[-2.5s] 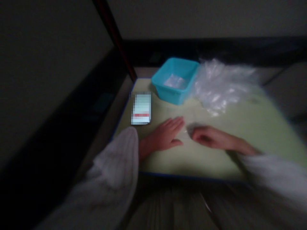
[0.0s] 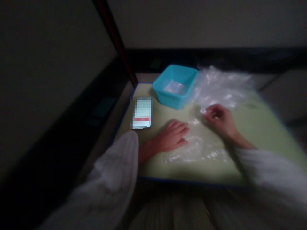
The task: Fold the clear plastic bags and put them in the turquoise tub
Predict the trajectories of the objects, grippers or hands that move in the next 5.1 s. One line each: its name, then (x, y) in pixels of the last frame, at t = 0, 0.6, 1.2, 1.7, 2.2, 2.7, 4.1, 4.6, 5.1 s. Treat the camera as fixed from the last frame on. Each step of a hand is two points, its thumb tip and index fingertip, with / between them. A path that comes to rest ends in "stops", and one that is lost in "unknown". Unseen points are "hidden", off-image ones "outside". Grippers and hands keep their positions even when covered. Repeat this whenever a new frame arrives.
clear plastic bag: (196, 138) (196, 139) (196, 139) (195, 139) (195, 139) (196, 139) (190, 147) (194, 148) (191, 147)
left hand: (189, 143)/(189, 133) (189, 142)/(190, 131) (189, 143)/(191, 126) (189, 143)/(189, 126) (189, 143)/(190, 126) (189, 143)/(190, 127) (189, 157)/(192, 152) (177, 128)/(185, 123) (171, 124)/(177, 120)
right hand: (204, 115)/(205, 113) (209, 128)/(207, 131) (205, 131)/(196, 128) (203, 130)/(193, 125) (213, 128)/(205, 127) (216, 134)/(209, 135) (202, 132)/(191, 123) (205, 129)/(193, 123) (198, 135)/(187, 127)

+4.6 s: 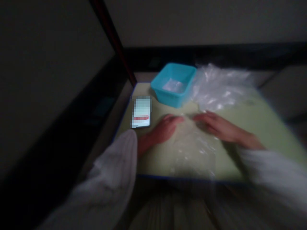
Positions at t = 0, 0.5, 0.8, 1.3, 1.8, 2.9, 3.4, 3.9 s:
left hand: (176, 126)/(184, 122) (170, 122)/(176, 119) (170, 123)/(176, 117) (175, 132)/(177, 118) (175, 137)/(177, 117) (175, 136)/(178, 119) (175, 146)/(180, 119) (178, 141)/(185, 127)
right hand: (204, 127)/(192, 121) (197, 133)/(186, 125) (194, 137)/(184, 131) (196, 136)/(186, 130) (196, 135)/(187, 129) (197, 135)/(188, 131) (199, 133)/(188, 129) (200, 132)/(190, 130)

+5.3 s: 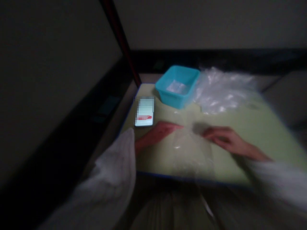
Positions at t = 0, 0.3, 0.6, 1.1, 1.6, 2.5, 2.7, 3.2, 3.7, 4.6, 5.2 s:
clear plastic bag: (192, 144) (193, 142) (192, 143) (193, 142) (192, 131) (191, 127) (191, 127) (191, 126) (190, 125) (189, 123) (188, 122)
left hand: (177, 131)/(182, 128) (173, 137)/(178, 139) (173, 138)/(179, 140) (173, 137)/(178, 140) (172, 148)/(179, 139) (176, 131)/(173, 129) (175, 131)/(173, 126) (175, 131)/(172, 124) (176, 130)/(172, 120) (175, 129)/(172, 120) (173, 126)/(172, 119)
right hand: (211, 138)/(204, 140) (228, 158)/(213, 155) (222, 162)/(210, 158) (218, 154)/(207, 152) (212, 140)/(209, 142) (210, 135)/(212, 129) (209, 136)/(213, 128) (209, 133)/(211, 127) (207, 130)/(209, 124) (202, 117)/(206, 110) (204, 116)/(200, 110)

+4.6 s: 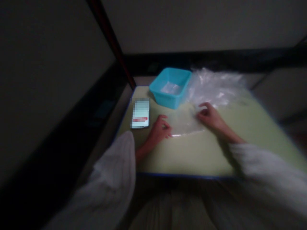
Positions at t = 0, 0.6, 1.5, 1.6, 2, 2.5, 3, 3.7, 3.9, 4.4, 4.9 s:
clear plastic bag: (184, 122) (183, 122) (185, 122) (184, 123) (184, 122) (185, 123) (187, 122) (187, 132) (186, 132) (182, 132) (182, 132)
left hand: (171, 129)/(168, 120) (169, 126)/(168, 119) (185, 130)/(184, 119) (186, 131)/(184, 119) (186, 135)/(181, 120) (180, 140)/(182, 131) (178, 136)/(180, 130) (173, 122)/(172, 124) (176, 129)/(173, 122) (164, 117)/(160, 107) (163, 118)/(163, 113)
right hand: (196, 116)/(199, 109) (198, 115)/(194, 109) (187, 129)/(184, 116) (187, 129)/(184, 116) (190, 130)/(187, 116) (202, 132)/(197, 132) (205, 126)/(202, 125) (205, 119)/(204, 116) (200, 121)/(201, 118) (207, 141)/(205, 141) (197, 143)/(188, 120)

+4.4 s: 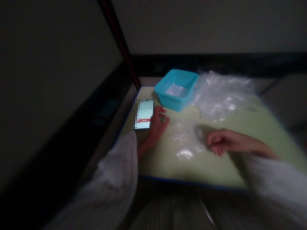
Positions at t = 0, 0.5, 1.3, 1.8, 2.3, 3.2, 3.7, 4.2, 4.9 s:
clear plastic bag: (186, 136) (185, 136) (188, 137) (188, 138) (187, 136) (185, 128) (185, 126) stops
left hand: (168, 119)/(165, 109) (168, 120)/(168, 115) (181, 132)/(181, 133) (181, 131)/(181, 133) (181, 132)/(181, 134) (168, 128)/(170, 129) (169, 129)/(170, 125) (171, 136)/(171, 127) (174, 127)/(174, 122)
right hand: (212, 147)/(209, 147) (201, 148)/(192, 124) (206, 149)/(211, 154) (209, 150)/(207, 151) (208, 147)/(199, 145) (202, 130)/(207, 135) (199, 124)/(201, 124) (200, 124)/(201, 120) (195, 126)/(191, 118)

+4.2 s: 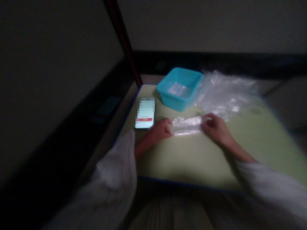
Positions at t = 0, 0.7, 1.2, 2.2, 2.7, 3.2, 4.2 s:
clear plastic bag: (187, 125) (185, 126) (188, 126) (186, 127) (186, 129) (185, 131) (184, 133)
left hand: (171, 136)/(172, 127) (175, 127)/(175, 122) (197, 132)/(193, 119) (187, 137)/(179, 120) (182, 140)/(180, 120) (168, 125)/(172, 114) (183, 146)/(185, 133)
right hand: (202, 125)/(202, 121) (197, 127)/(193, 119) (194, 133)/(191, 118) (195, 131)/(193, 117) (196, 129)/(194, 119) (200, 137)/(195, 132) (196, 146)/(189, 145)

